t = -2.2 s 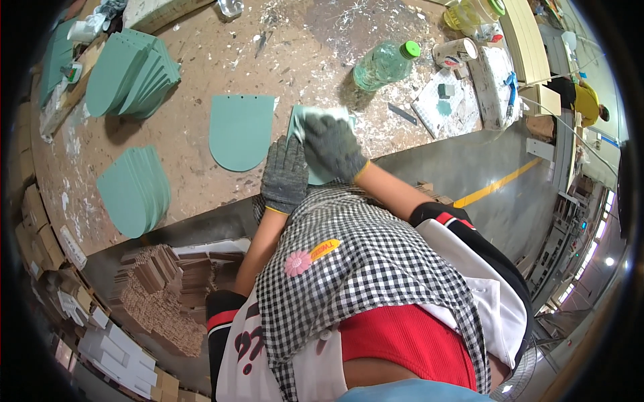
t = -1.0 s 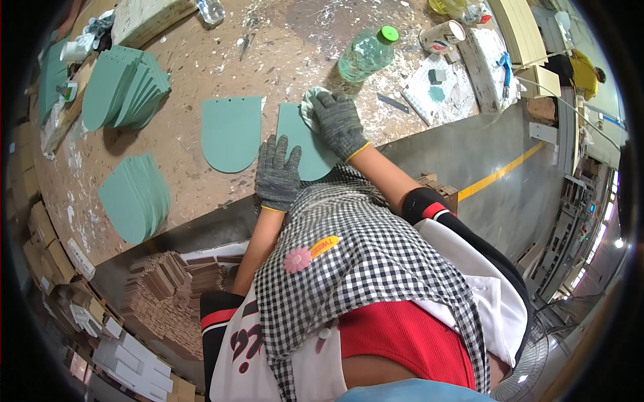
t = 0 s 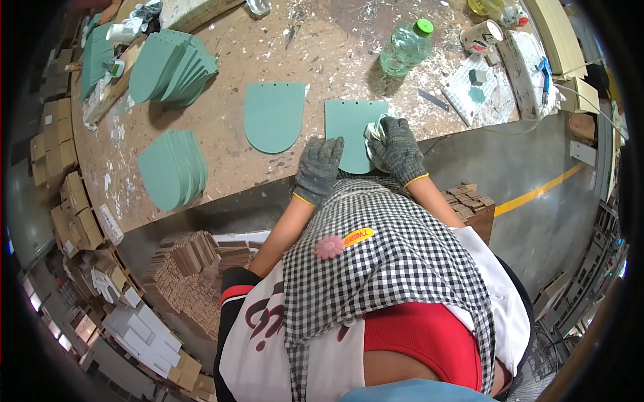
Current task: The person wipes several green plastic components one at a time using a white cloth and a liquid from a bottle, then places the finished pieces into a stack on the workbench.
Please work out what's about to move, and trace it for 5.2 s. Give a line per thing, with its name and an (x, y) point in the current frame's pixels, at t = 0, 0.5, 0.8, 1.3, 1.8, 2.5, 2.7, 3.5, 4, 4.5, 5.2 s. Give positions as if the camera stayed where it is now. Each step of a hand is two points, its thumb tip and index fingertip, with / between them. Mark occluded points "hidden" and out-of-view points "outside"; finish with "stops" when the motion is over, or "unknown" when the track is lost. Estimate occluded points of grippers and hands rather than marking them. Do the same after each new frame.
green arch-shaped plastic panel: (354, 135) (338, 127) (340, 130) (323, 149) (314, 141) (327, 148) (329, 150) (361, 148) stops
white cloth: (376, 134) (388, 99) (356, 106) (303, 103) (379, 86) stops
small sanding block: (477, 77) (477, 77) (477, 77) (477, 77) (477, 79) (478, 81) (478, 81) (418, 138) (396, 141) (394, 138) (387, 110)
left hand: (333, 163)/(340, 140) (340, 143)/(334, 124) (345, 142)/(334, 129) (299, 134)/(288, 122) (278, 118)/(278, 113) (297, 123)/(292, 116) (308, 119)/(304, 118) (364, 116)/(359, 107) (359, 118)/(357, 108) (362, 120)/(359, 110) (358, 116)/(354, 110)
right hand: (371, 138)/(384, 122) (372, 125)/(381, 101) (363, 92)/(351, 87) (297, 97)/(304, 82) (471, 72)/(478, 68) (466, 72)/(479, 72) (468, 75)/(474, 74) (417, 143)/(421, 126) (396, 152)/(399, 135) (394, 154)/(399, 133) (390, 128)/(390, 104)

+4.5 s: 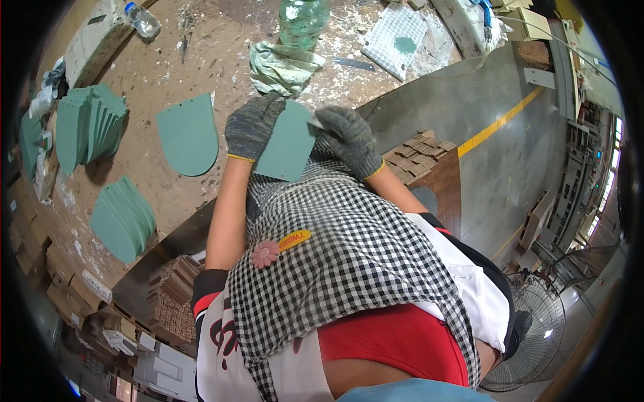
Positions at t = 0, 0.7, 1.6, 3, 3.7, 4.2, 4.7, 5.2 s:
small sanding block: (316, 120) (297, 94) (318, 108) (311, 170) (307, 188) (312, 160) (325, 152) (311, 175)
left hand: (279, 109)/(275, 99) (273, 106)/(270, 101) (270, 105)/(269, 96) (270, 106)/(268, 94) (270, 101)/(274, 86) stops
right hand: (321, 136)/(320, 113) (309, 110)/(299, 86) (328, 120)/(322, 101) (321, 182)/(317, 165) (317, 197)/(314, 182) (320, 171)/(323, 154) (328, 163)/(329, 147) (318, 185)/(318, 168)

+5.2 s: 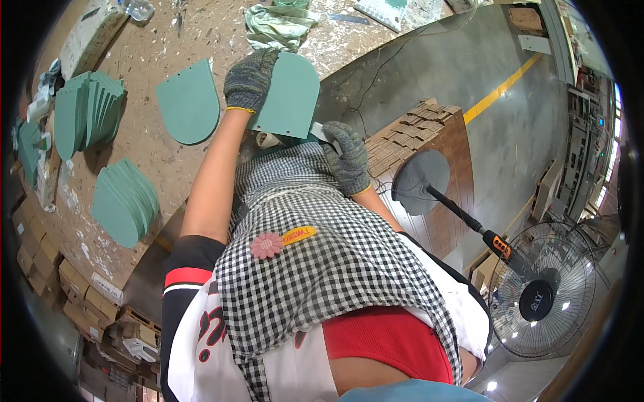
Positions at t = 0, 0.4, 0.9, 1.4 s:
small sanding block: (319, 131) (318, 107) (325, 97) (321, 92)
left hand: (266, 67)/(270, 53) (268, 66)/(270, 53) (265, 61)/(266, 51) (212, 62)/(260, 63)
right hand: (326, 147)/(325, 128) (329, 123)/(330, 104) (333, 105)/(329, 89) (327, 99)/(316, 85)

